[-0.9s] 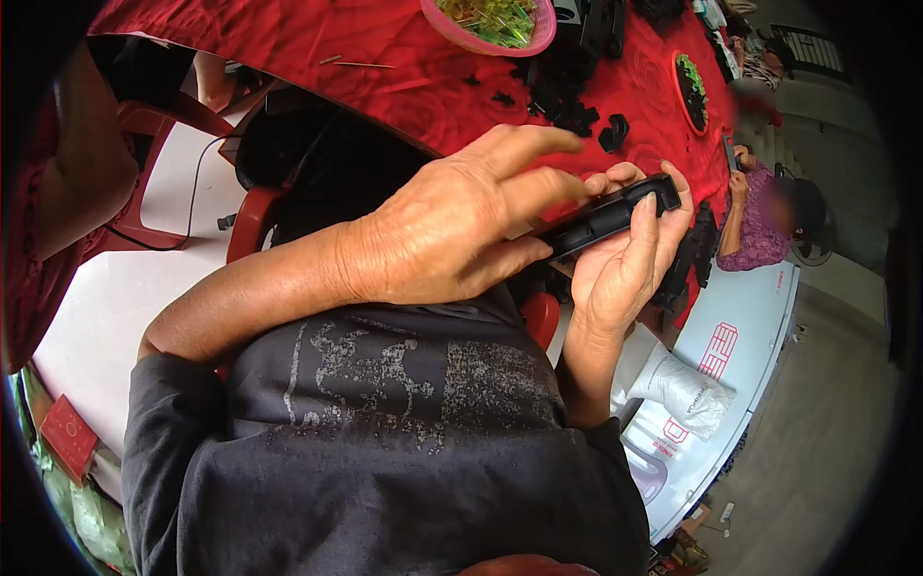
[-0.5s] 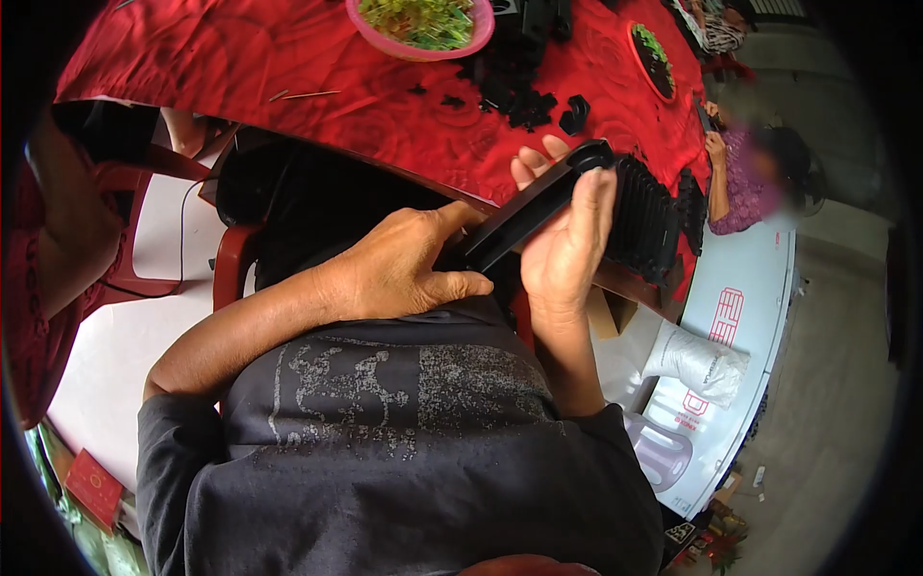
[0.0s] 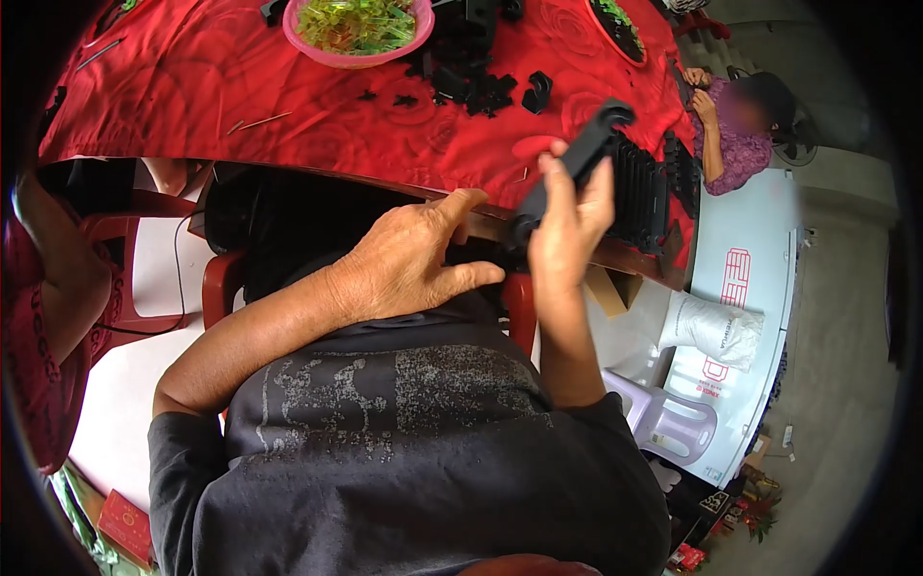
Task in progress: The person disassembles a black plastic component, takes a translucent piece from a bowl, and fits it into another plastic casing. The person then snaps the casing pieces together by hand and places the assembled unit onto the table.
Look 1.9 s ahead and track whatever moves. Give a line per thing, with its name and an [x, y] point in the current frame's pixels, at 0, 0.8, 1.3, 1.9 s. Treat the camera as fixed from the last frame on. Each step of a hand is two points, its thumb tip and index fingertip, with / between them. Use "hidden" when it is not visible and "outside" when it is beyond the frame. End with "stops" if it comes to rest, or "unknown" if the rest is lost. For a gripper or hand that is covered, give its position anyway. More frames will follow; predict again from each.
long black plastic casing: [570, 176] [666, 177] [664, 183] [658, 182]
left hand: [490, 279]/[482, 201] [453, 268]/[447, 245] [452, 267]/[445, 247] [448, 266]/[440, 249]
right hand: [554, 162]/[578, 135] [654, 193]/[673, 184] [648, 197]/[679, 196] [647, 196]/[673, 190]

